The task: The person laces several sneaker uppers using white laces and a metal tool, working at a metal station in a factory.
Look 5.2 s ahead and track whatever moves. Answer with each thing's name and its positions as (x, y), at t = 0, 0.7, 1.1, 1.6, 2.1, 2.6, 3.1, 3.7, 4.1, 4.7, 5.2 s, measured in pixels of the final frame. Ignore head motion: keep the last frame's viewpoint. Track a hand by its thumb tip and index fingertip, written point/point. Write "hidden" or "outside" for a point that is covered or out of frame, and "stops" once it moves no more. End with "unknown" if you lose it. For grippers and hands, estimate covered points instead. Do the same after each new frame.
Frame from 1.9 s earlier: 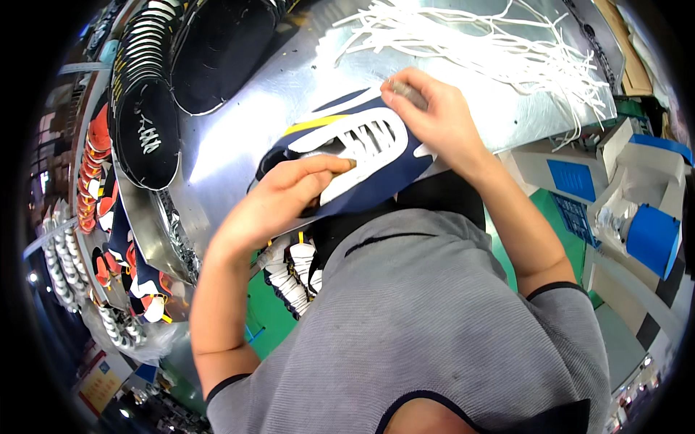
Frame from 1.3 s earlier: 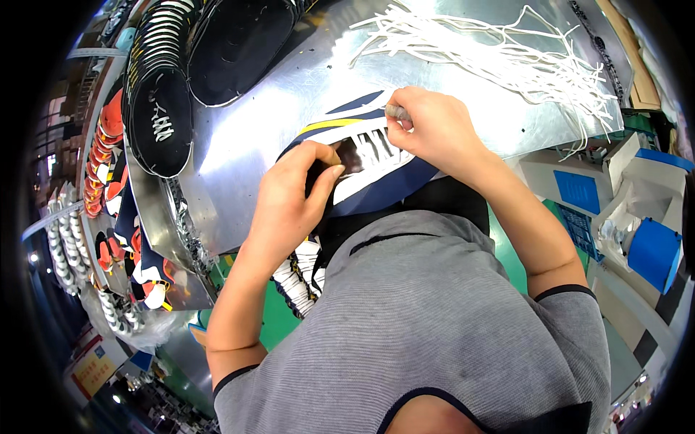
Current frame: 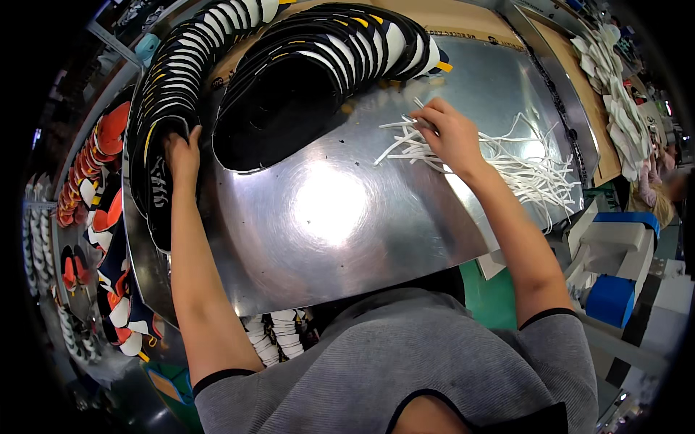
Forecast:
navy and white sneaker upper with black lining: (277, 112) (284, 254) (337, 264) (310, 246) (320, 247) (329, 246) (327, 258) (325, 256) (313, 228) (338, 200) (364, 180)
white shoelace: (434, 128) (643, 261) (401, 289) (349, 249) (347, 256) (353, 259) (359, 261) (348, 263) (342, 264) (347, 230) (384, 207)
metal lacing hook with wrapped handle: (430, 126) (431, 181) (429, 226) (371, 221) (373, 244) (386, 245) (387, 245) (395, 213) (401, 194) (371, 245) (403, 206)
left hand: (196, 130)/(176, 133) (329, 253)/(327, 236) (282, 271)/(279, 256) (316, 218)/(335, 218) (338, 233)/(345, 231) (338, 240)/(345, 237) (348, 252)/(349, 238) (332, 249)/(338, 240) (313, 224)/(305, 210) (335, 222)/(325, 204) (371, 194)/(359, 164)

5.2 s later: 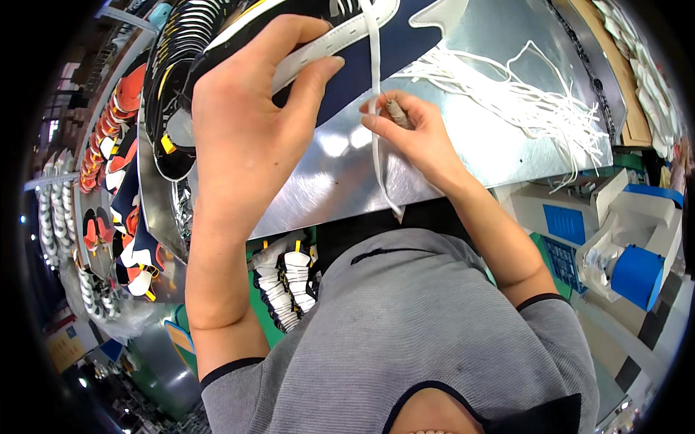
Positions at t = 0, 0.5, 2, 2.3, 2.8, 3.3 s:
navy and white sneaker upper with black lining: (320, 49) (310, 70) (340, 153) (334, 150) stops
white shoelace: (376, 114) (403, 139) (369, 138) (373, 140) (358, 188) (368, 176)
metal lacing hook with wrapped handle: (396, 113) (482, 236) (380, 160) (410, 160) (420, 117) (424, 122)
left hand: (329, 62)/(315, 36) (312, 108)/(303, 86) (361, 165)/(357, 152) (342, 168)/(348, 157) (347, 163)/(349, 175) (338, 149)/(338, 150)
right hand: (364, 129)/(360, 116) (456, 241)/(455, 232) (386, 168)/(393, 159) (420, 165)/(419, 153) (386, 132)/(399, 108) (390, 128)/(407, 120)

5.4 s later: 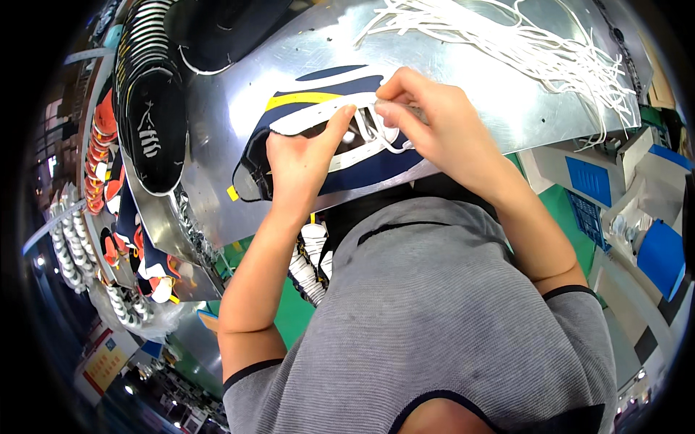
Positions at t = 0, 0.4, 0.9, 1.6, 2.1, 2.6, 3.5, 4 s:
navy and white sneaker upper with black lining: (337, 130) (350, 128) (341, 128) (337, 131) (339, 125) (335, 127) (340, 141) (345, 145)
white shoelace: (376, 130) (371, 143) (376, 129) (357, 127) (361, 115) (360, 117) (371, 138) (384, 182)
metal lacing hook with wrapped handle: (404, 106) (389, 94) (374, 82) (391, 63) (390, 146) (383, 135) (418, 130) (377, 152)
left hand: (352, 109)/(339, 100) (355, 122)/(355, 116) (359, 114)/(349, 96) (352, 166)/(339, 167) (353, 142)/(321, 136) (361, 153)/(351, 143) (360, 175)/(352, 169) (369, 188)/(361, 189)
right hand: (378, 111)/(386, 99) (372, 122)/(372, 114) (363, 86)/(366, 72) (382, 68)/(381, 55) (382, 147)/(384, 127) (376, 144)/(387, 124) (386, 154)/(387, 139) (368, 165)/(358, 151)

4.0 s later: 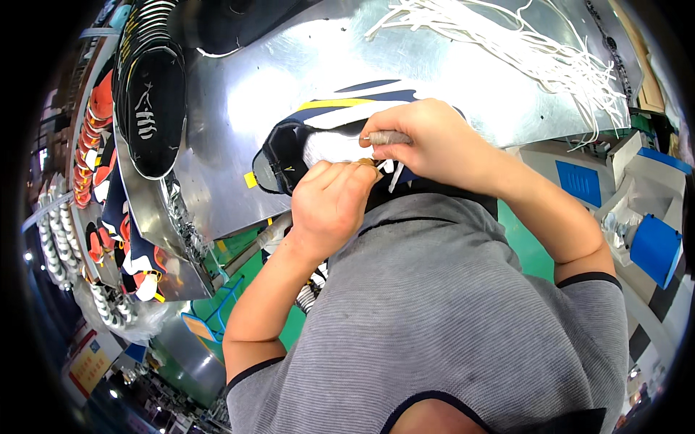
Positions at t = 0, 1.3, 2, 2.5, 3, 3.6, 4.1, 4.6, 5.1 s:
navy and white sneaker upper with black lining: (353, 130) (344, 143) (346, 143) (348, 136) (357, 119) (361, 100) (354, 103) (362, 110) (361, 114)
white shoelace: (391, 168) (392, 141) (389, 147) (378, 140) (389, 111) (403, 132) (392, 96) (408, 83) (412, 95)
metal lacing hook with wrapped handle: (386, 138) (402, 96) (401, 118) (382, 107) (428, 75) (436, 212) (426, 73) (452, 74) (447, 81)
left hand: (374, 175)/(369, 173) (366, 125)/(338, 122) (359, 126)/(327, 118) (341, 134)/(319, 110) (329, 129)/(301, 100) (374, 125)/(369, 103) (386, 137)/(368, 104) (377, 128)/(377, 112) (388, 126)/(377, 108)
right hand: (376, 150)/(366, 136) (386, 106)/(388, 94) (381, 121)/(386, 114) (375, 116)/(381, 104) (411, 76)/(418, 73) (416, 214)/(415, 208) (401, 78)/(401, 65) (428, 85)/(419, 68) (419, 99)/(406, 81)

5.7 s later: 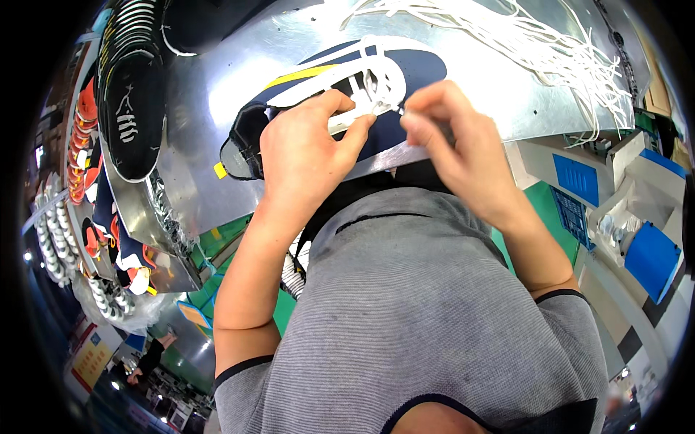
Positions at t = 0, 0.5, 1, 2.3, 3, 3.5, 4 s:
navy and white sneaker upper with black lining: (337, 104) (343, 106) (338, 112) (338, 124) (323, 133) stops
white shoelace: (369, 89) (372, 93) (366, 116) (377, 126) (369, 135) (364, 129) (368, 130)
metal lacing hook with wrapped handle: (429, 125) (410, 130) (512, 72) hidden (382, 93) (396, 104) (398, 104)
left hand: (371, 122)/(349, 112) (367, 128)/(356, 120) (352, 146)/(347, 142) (358, 161)/(356, 141) (347, 119)/(317, 92) (343, 117)/(310, 89) (349, 111)/(309, 86)
right hand: (403, 124)/(415, 112) (398, 124)/(409, 126) (458, 83)/(460, 57) unknown

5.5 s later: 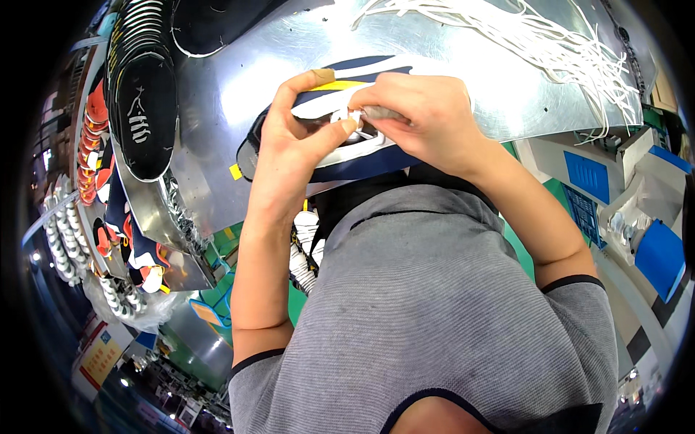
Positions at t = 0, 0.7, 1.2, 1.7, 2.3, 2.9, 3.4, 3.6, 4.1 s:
navy and white sneaker upper with black lining: (350, 117) (342, 100) (341, 107) (346, 103) (345, 108) (352, 118) (352, 123) stops
white shoelace: (358, 123) (361, 89) (362, 97) (370, 87) (372, 97) (374, 105) (368, 116) (374, 113) (376, 116)
metal lacing hook with wrapped handle: (382, 114) (448, 130) (402, 105) (414, 135) (411, 138) (402, 56) (407, 130) (405, 130) (425, 114)
left hand: (353, 121)/(327, 77) (330, 136)/(304, 97) (359, 134)/(340, 118) (361, 128)/(341, 115) (359, 145)/(350, 125) (337, 150)/(344, 145) (366, 142)/(334, 122) (363, 143)/(351, 120) (362, 149)/(348, 135)
right hand: (368, 116)/(360, 103) (415, 140)/(410, 135) (363, 114)/(375, 119) (397, 135)/(407, 133) (400, 135)/(410, 133) (388, 63)/(389, 54) (405, 136)/(397, 125) (414, 135)/(400, 125) (418, 119)/(408, 109)

